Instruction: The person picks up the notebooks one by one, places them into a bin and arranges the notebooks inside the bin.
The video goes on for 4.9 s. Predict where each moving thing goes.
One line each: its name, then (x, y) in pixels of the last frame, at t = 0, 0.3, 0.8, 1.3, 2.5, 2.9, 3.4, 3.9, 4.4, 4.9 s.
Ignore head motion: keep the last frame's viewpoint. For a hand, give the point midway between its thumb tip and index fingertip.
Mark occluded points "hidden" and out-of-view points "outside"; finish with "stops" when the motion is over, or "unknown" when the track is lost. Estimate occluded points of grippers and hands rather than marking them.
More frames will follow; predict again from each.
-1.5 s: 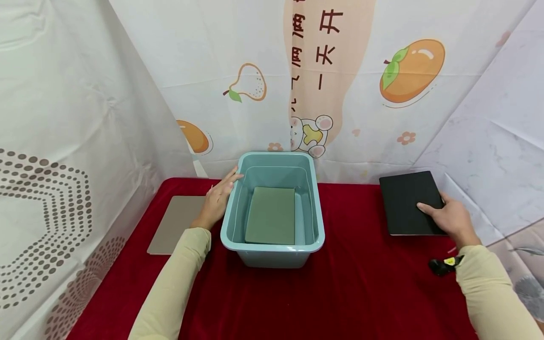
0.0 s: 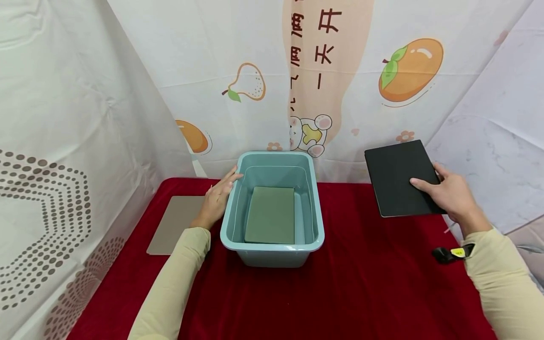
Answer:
black notebook: (403, 178) (403, 174) (398, 168) (392, 158) (361, 151) (349, 145) (329, 142) (313, 143) (301, 148) (290, 158)
right hand: (421, 170) (423, 165) (421, 157) (413, 147) (382, 137) (369, 130) (345, 127) (328, 131) (315, 136) (306, 144)

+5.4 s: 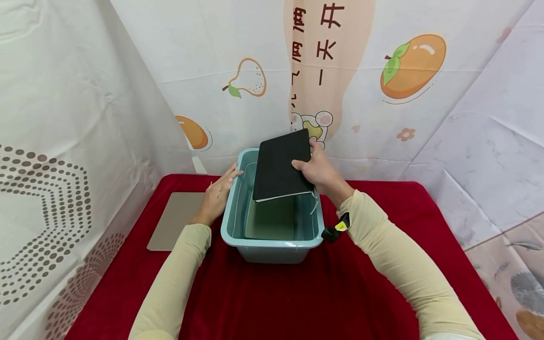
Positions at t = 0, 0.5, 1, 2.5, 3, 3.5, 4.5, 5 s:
black notebook: (283, 165) (275, 176) (269, 183) (267, 193) (265, 197) (265, 197) (267, 202) (269, 205)
right hand: (298, 149) (289, 156) (283, 163) (278, 172) (278, 176) (277, 177) (279, 182) (275, 188)

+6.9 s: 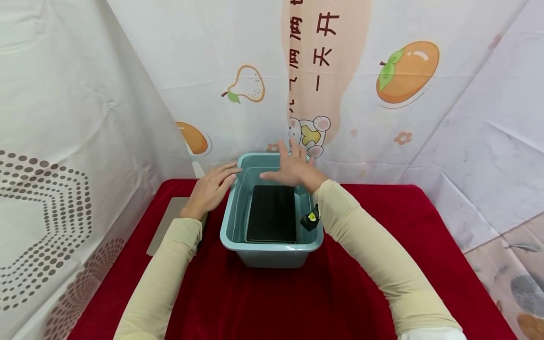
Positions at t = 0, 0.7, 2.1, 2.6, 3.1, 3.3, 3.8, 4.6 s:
gray-beige notebook: (173, 222) (173, 222) (173, 222) (173, 222) (173, 222) (173, 222) (173, 222) (190, 226)
left hand: (235, 174) (236, 163) (194, 170) (188, 181) (180, 192) (177, 198) (171, 213) (170, 222)
right hand: (268, 156) (288, 170) (305, 196) stops

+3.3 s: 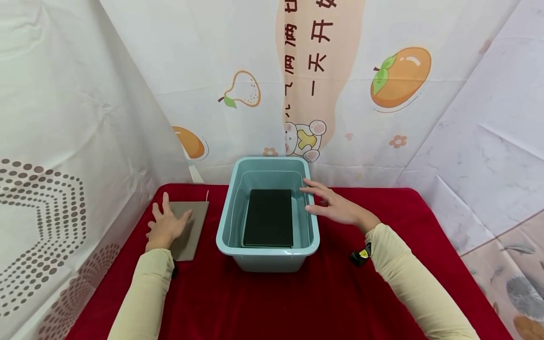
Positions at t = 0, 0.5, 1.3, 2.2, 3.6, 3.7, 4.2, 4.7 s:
gray-beige notebook: (184, 231) (184, 231) (182, 229) (180, 229) (182, 220) (181, 220) (183, 214) (178, 204)
left hand: (173, 203) (168, 217) (167, 227) (164, 225) (161, 207) (161, 206) (159, 197) (152, 190)

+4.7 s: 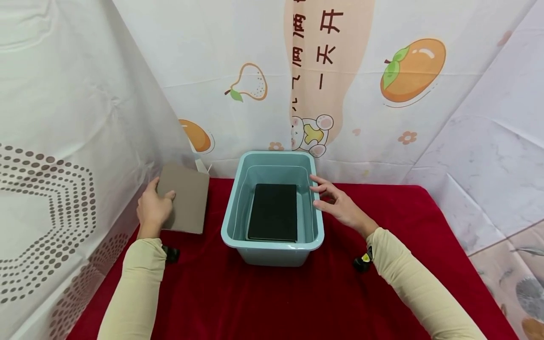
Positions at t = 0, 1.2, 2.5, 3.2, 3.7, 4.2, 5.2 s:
gray-beige notebook: (182, 197) (183, 177) (202, 151) (231, 146) (254, 150) (262, 157) (275, 171)
left hand: (160, 183) (155, 161) (172, 132) (203, 129) (225, 133) (235, 141) (252, 154)

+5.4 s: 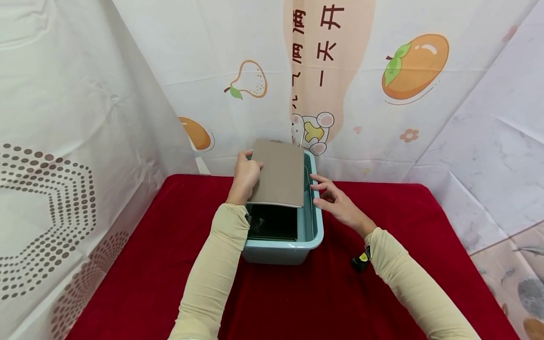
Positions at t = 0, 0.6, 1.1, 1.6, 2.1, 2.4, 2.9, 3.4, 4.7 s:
gray-beige notebook: (276, 173) (274, 181) (272, 188) (271, 194) (272, 196) (272, 197) (273, 201) (273, 204) (274, 209)
left hand: (253, 155) (252, 161) (252, 164) (252, 170) (254, 173) (254, 174) (254, 181) (254, 184) (264, 175)

